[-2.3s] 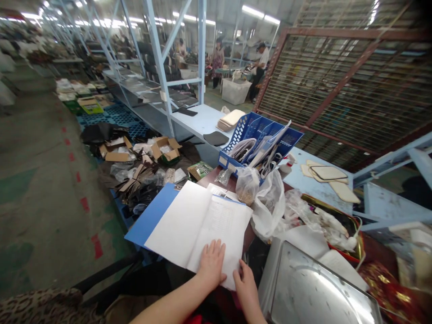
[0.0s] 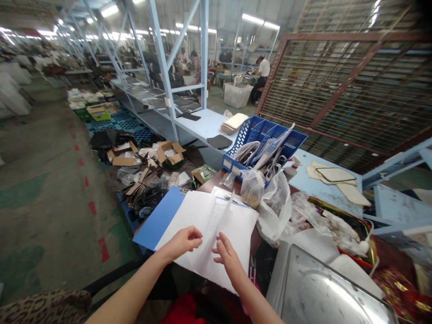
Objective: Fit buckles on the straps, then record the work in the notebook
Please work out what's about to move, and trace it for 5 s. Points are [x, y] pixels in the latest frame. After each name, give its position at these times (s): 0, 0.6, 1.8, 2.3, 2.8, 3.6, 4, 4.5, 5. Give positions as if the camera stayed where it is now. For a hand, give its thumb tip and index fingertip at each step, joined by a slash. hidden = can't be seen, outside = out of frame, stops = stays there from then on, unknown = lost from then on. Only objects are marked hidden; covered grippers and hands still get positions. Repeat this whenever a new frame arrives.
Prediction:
white paper notebook: [206, 232] [207, 234] [206, 234] [206, 235] [208, 234] [215, 231] [211, 230] stops
left hand: [202, 242]/[201, 239] [219, 256]/[216, 247] [166, 236]/[166, 242] [190, 270]/[192, 275] [237, 278]/[241, 255] [196, 232]/[196, 234] [189, 236]/[191, 232] [190, 236]/[194, 234] [204, 244]/[206, 247]
right hand: [219, 240]/[219, 234] [222, 246]/[219, 240] [244, 264]/[241, 264] [229, 255]/[226, 263] [221, 262]/[219, 257] [247, 264]/[245, 259] [237, 263]/[234, 258] [231, 262]/[228, 258] [224, 261]/[230, 241]

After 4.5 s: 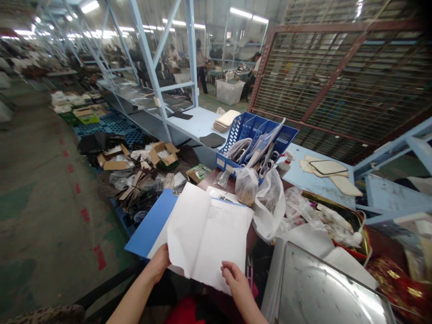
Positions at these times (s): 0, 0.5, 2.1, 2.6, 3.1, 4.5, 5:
left hand: [179, 244]/[184, 242] [193, 252]/[196, 255] unknown
right hand: [223, 269]/[221, 264] [214, 271]/[221, 248] [174, 284]/[171, 264] [241, 267]/[236, 262] [259, 267]/[254, 259] [234, 282]/[231, 273] [236, 283]/[233, 274]

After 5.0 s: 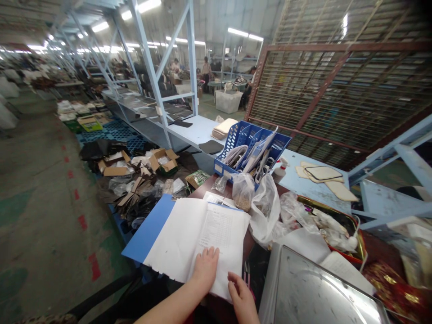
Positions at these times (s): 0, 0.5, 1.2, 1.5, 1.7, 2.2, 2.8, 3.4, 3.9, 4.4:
left hand: [212, 265]/[218, 250] [209, 251]/[215, 244] [207, 250]/[214, 242] [206, 249]/[213, 241] [204, 250]/[212, 241] [203, 251]/[210, 241] [203, 250]/[210, 241] [204, 248]/[210, 244] [204, 250]/[210, 246] unknown
right hand: [230, 283]/[227, 276] [231, 285]/[229, 277] [237, 281]/[237, 274] [236, 281]/[236, 275] [234, 281]/[234, 275] [235, 283]/[236, 276] [234, 274]/[237, 263] [228, 273]/[230, 277] [229, 274]/[227, 272] [229, 276]/[227, 277]

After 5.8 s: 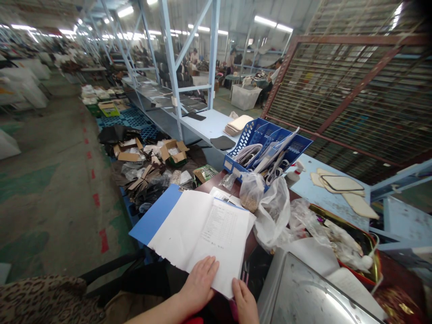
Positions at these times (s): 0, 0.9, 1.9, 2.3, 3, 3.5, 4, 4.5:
left hand: [209, 288]/[219, 264] [201, 289]/[214, 264] [201, 286]/[214, 263] stops

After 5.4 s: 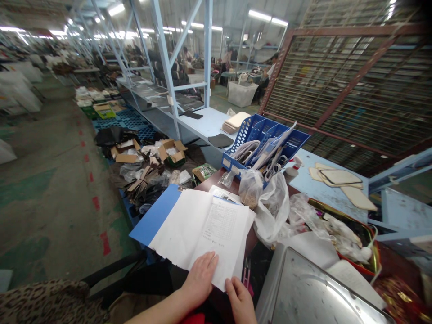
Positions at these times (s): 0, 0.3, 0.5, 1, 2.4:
left hand: [205, 280]/[217, 258] [205, 281]/[217, 258] [205, 277]/[214, 258] [207, 280]/[213, 274] [168, 259]/[167, 262]
right hand: [226, 281]/[231, 294] [227, 282]/[232, 297] [225, 286]/[227, 297] [229, 302]/[228, 304] outside

